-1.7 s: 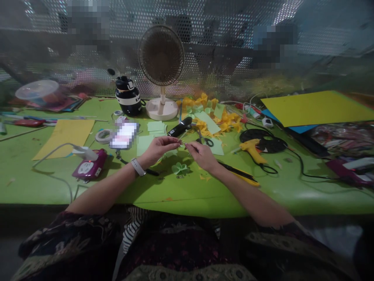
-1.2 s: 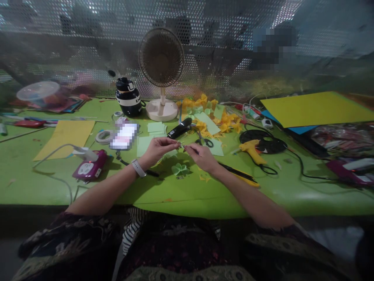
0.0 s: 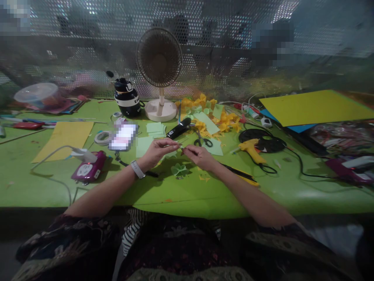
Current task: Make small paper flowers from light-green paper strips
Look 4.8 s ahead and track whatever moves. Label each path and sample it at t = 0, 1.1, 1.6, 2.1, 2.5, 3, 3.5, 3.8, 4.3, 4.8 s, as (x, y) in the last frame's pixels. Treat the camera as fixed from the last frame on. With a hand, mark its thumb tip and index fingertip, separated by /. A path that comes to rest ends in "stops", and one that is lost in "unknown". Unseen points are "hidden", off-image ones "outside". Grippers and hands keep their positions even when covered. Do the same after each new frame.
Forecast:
right hand: (182, 151)/(182, 157) (182, 150)/(180, 148) (178, 155)/(178, 147) (182, 151)/(178, 150) stops

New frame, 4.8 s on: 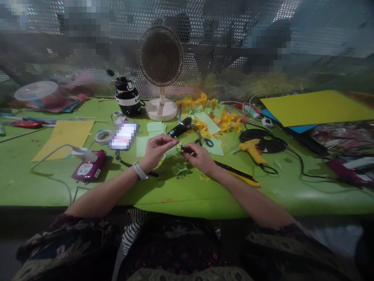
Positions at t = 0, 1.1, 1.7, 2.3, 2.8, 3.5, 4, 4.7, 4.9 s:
left hand: (178, 143)/(174, 142) (173, 137)/(171, 137) (174, 137)/(172, 136) (174, 138)/(172, 138) (173, 138)/(172, 138) (169, 134)/(167, 133) (176, 140)/(174, 138) (182, 152)/(183, 148) (182, 153)/(182, 148)
right hand: (181, 153)/(180, 150) (184, 148)/(182, 147) (183, 149)/(186, 149) (183, 150)/(185, 149) (181, 151)/(187, 151) (183, 149)/(187, 149) (188, 145)/(188, 144) (184, 150)/(181, 149) (184, 151)/(181, 150)

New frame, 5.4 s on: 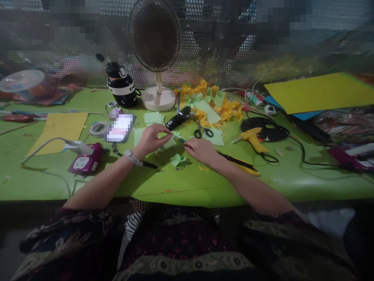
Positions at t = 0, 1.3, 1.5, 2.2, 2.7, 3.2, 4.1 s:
light-green paper flower piece: (178, 161) (181, 155) (180, 154) (177, 153) (180, 145) (181, 142) (178, 141)
left hand: (172, 136)/(174, 135) (171, 161)/(171, 163) (170, 161)/(171, 162) (170, 161)/(169, 159) (178, 149)/(176, 141) (179, 147)/(174, 144) (178, 147)/(174, 147)
right hand: (185, 146)/(184, 149) (205, 130)/(207, 132) (195, 141)/(196, 142) (186, 158)/(183, 155) (188, 147)/(188, 145) (185, 141)/(187, 140) (248, 141)/(257, 132)

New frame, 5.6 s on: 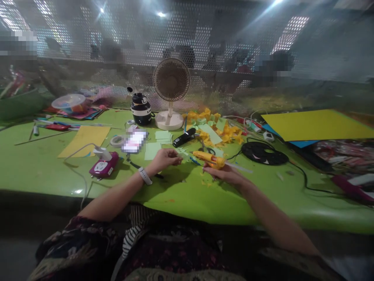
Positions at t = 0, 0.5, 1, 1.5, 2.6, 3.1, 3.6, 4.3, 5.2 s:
light-green paper flower piece: (182, 155) (184, 154) (184, 155) (183, 154) (183, 153) (184, 151) (181, 149) (182, 150) (178, 145)
yellow hot glue gun: (210, 159) (207, 163) (212, 161) (207, 164) (198, 171) (207, 164) (239, 157) hidden (250, 158)
left hand: (184, 160)/(178, 160) (185, 160)/(178, 158) (187, 161)/(178, 159) (188, 158)/(180, 158) (187, 157)/(180, 159) (185, 153)/(178, 155) (182, 151)/(177, 153) (183, 151)/(177, 153) (178, 146)/(172, 148)
right hand: (202, 170)/(203, 168) (197, 173)/(203, 172) (200, 172)/(203, 171) (196, 174)/(201, 173) (202, 178)/(199, 172) (210, 169)/(207, 163) (239, 164)/(242, 156) unknown

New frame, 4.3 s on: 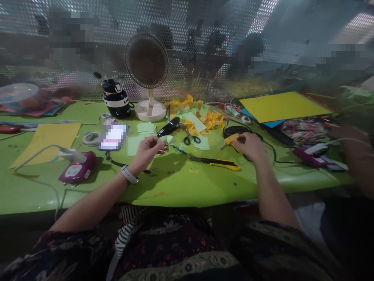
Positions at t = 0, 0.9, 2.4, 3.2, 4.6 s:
left hand: (167, 142)/(162, 144) (162, 136)/(156, 140) (170, 149)/(165, 150) (171, 152)/(168, 152) (172, 152)/(168, 154)

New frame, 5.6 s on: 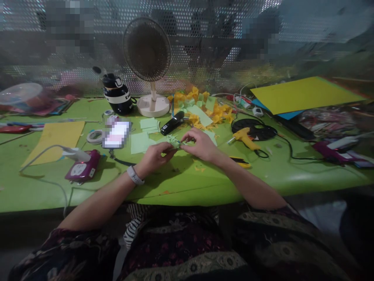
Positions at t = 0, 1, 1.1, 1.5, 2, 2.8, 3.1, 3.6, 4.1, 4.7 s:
light-green paper flower piece: (175, 141) (175, 140) (174, 140) (176, 140) (177, 138) (205, 107) hidden hidden hidden hidden
light-green paper flower piece: (174, 144) (174, 142) (173, 142) (174, 142) (177, 140) (204, 109) hidden hidden hidden hidden
left hand: (176, 151)/(172, 154) (176, 151)/(171, 153) (175, 149)/(171, 152) (172, 147)/(172, 146) (172, 148)/(175, 142) (170, 145)/(174, 143) (171, 146)/(174, 145) (171, 147)/(175, 145) (143, 134)/(139, 132) (152, 127)/(150, 123)
right hand: (181, 146)/(182, 143) (181, 145)/(181, 143) (182, 142)/(182, 140) (182, 140)/(183, 140) (183, 143)/(182, 143) (209, 116)/(208, 116) unknown

